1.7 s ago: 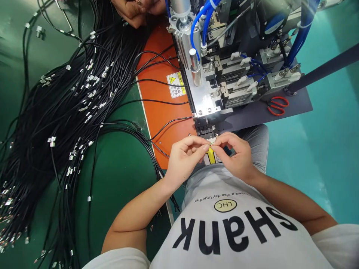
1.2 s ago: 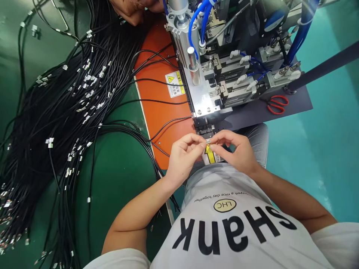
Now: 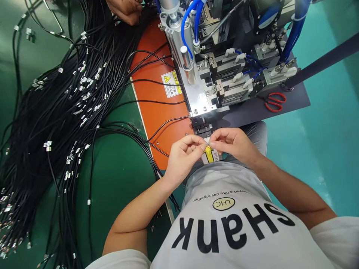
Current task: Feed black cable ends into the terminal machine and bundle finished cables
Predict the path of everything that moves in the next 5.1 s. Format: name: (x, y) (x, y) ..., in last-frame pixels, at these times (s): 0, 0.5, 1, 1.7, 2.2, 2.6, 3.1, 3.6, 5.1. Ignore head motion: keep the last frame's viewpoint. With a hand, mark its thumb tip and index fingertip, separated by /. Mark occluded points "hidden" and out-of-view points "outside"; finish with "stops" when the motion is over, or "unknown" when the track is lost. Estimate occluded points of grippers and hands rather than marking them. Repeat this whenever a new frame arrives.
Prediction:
black cable: (159, 149) (159, 149) (159, 149) (160, 149) (162, 140) (160, 127) stops
left hand: (207, 145)/(205, 146) (208, 147)/(206, 146) (210, 149)/(208, 149) (210, 147)/(208, 147) (208, 149)/(213, 142) (197, 129)/(203, 125) (195, 132)/(205, 125) (196, 132)/(205, 126) (201, 135)/(206, 128)
right hand: (210, 146)/(210, 146) (210, 145)/(211, 145) (212, 143)/(213, 147) (214, 144)/(213, 147) (219, 141)/(220, 145) (211, 122)/(214, 125) (210, 121)/(213, 124) (211, 121)/(214, 125) (209, 121)/(209, 120)

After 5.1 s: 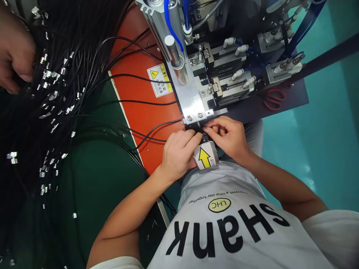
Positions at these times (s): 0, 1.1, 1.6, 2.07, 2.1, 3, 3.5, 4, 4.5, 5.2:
black cable: (150, 138) (150, 138) (151, 133) (150, 133) (150, 133) (144, 124) stops
black cable: hidden hidden hidden hidden hidden hidden (136, 178) (165, 190) (176, 177) (155, 183)
left hand: (197, 144)/(202, 136) (193, 140)/(200, 135) (192, 142)/(199, 134) (191, 143)/(199, 135) (191, 143)/(199, 135) (174, 153)/(180, 135) (162, 205)/(161, 208) (156, 196)/(160, 193) (171, 182)/(173, 176) (207, 165)/(205, 155)
right hand: (206, 128)/(206, 127) (213, 132)/(212, 134) (216, 132)/(211, 127) (207, 125)/(212, 131) (207, 126)/(212, 131) (226, 135)/(221, 137) (233, 141)/(230, 141) (234, 152)/(230, 153) (211, 176)/(207, 178) (213, 161)/(213, 159)

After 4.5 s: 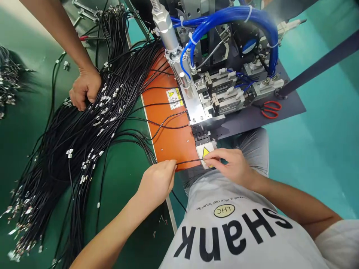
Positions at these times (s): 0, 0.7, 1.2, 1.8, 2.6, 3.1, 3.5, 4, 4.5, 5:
black cable: (182, 162) (167, 162) (165, 159) (164, 159) (164, 162) (161, 165) (163, 164) (165, 150) (166, 148) (166, 147)
left hand: (179, 168)/(180, 165) (206, 151)/(204, 146) (205, 153)/(205, 146) (203, 149)/(202, 149) (202, 148)/(200, 151) (202, 149)/(200, 152) (205, 150)/(204, 151) (195, 139)/(200, 136) (194, 137)/(201, 133) (194, 137)/(201, 133)
right hand: (209, 161)/(205, 162) (210, 148)/(211, 149) (208, 150)/(209, 151) (205, 151)/(206, 155) (205, 152)/(206, 156) (206, 151)/(202, 150) (208, 148)/(209, 151) (209, 130)/(211, 133) stops

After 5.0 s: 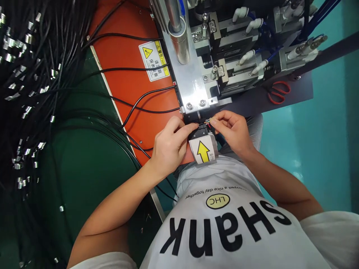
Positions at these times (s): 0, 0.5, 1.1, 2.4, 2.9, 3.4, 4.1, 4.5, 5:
black cable: (145, 149) (146, 149) (147, 149) (146, 148) (147, 149) (147, 149) (149, 149) (145, 153) (137, 149)
left hand: (188, 133)/(199, 126) (190, 134)/(200, 125) (192, 134)/(202, 125) (191, 134)/(202, 125) (192, 134)/(202, 124) (192, 134)/(202, 124) (195, 139)/(204, 124) (189, 145)/(197, 129) (180, 159)/(175, 136)
right hand: (210, 121)/(212, 123) (210, 120)/(213, 124) (214, 121)/(214, 125) (211, 118)/(213, 121) (213, 127)/(212, 128) (216, 121)/(215, 122) (210, 117)/(213, 123) (210, 117)/(213, 125) (221, 114)/(216, 124)

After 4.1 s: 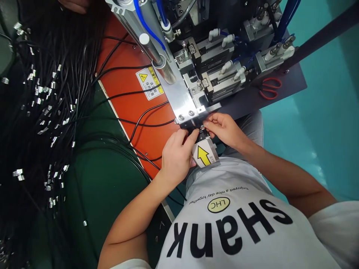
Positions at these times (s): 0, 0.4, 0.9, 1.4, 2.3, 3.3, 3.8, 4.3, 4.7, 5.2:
black cable: (153, 159) (149, 162) (143, 159) (164, 126) (146, 144) stops
black cable: hidden hidden hidden hidden (181, 183) (145, 192) (144, 194) (144, 192) (141, 193) (145, 194)
left hand: (192, 144)/(198, 130) (186, 151)/(191, 135) (181, 164)/(173, 144) (158, 150)/(162, 131) (175, 188)/(177, 178) (204, 174)/(202, 173) (202, 167)/(203, 162) (201, 161)/(199, 164) (201, 162)/(200, 163) (203, 163)/(200, 161)
right hand: (203, 122)/(207, 128) (202, 123)/(207, 129) (211, 119)/(210, 128) (229, 130)/(224, 131) (205, 177)/(198, 178) (207, 172)/(210, 166) (206, 168)/(208, 168) (205, 164)/(206, 167) stops

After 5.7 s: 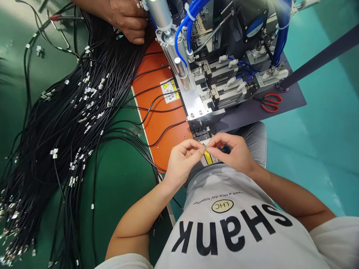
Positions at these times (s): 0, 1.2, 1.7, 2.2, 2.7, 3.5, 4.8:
black cable: (159, 167) (158, 169) (158, 168) (158, 170) (158, 169) (158, 170) (160, 144)
left hand: (206, 150)/(203, 151) (207, 155)/(205, 155) (207, 154)/(205, 155) (211, 159)/(208, 160) (207, 153)/(205, 154) (207, 153)/(205, 154) (192, 135)/(200, 129)
right hand: (209, 150)/(209, 150) (208, 152)/(209, 153) (209, 153)/(209, 153) (211, 156)/(211, 157) (211, 153)/(210, 152) (209, 152)/(211, 154) (207, 124)/(210, 127)

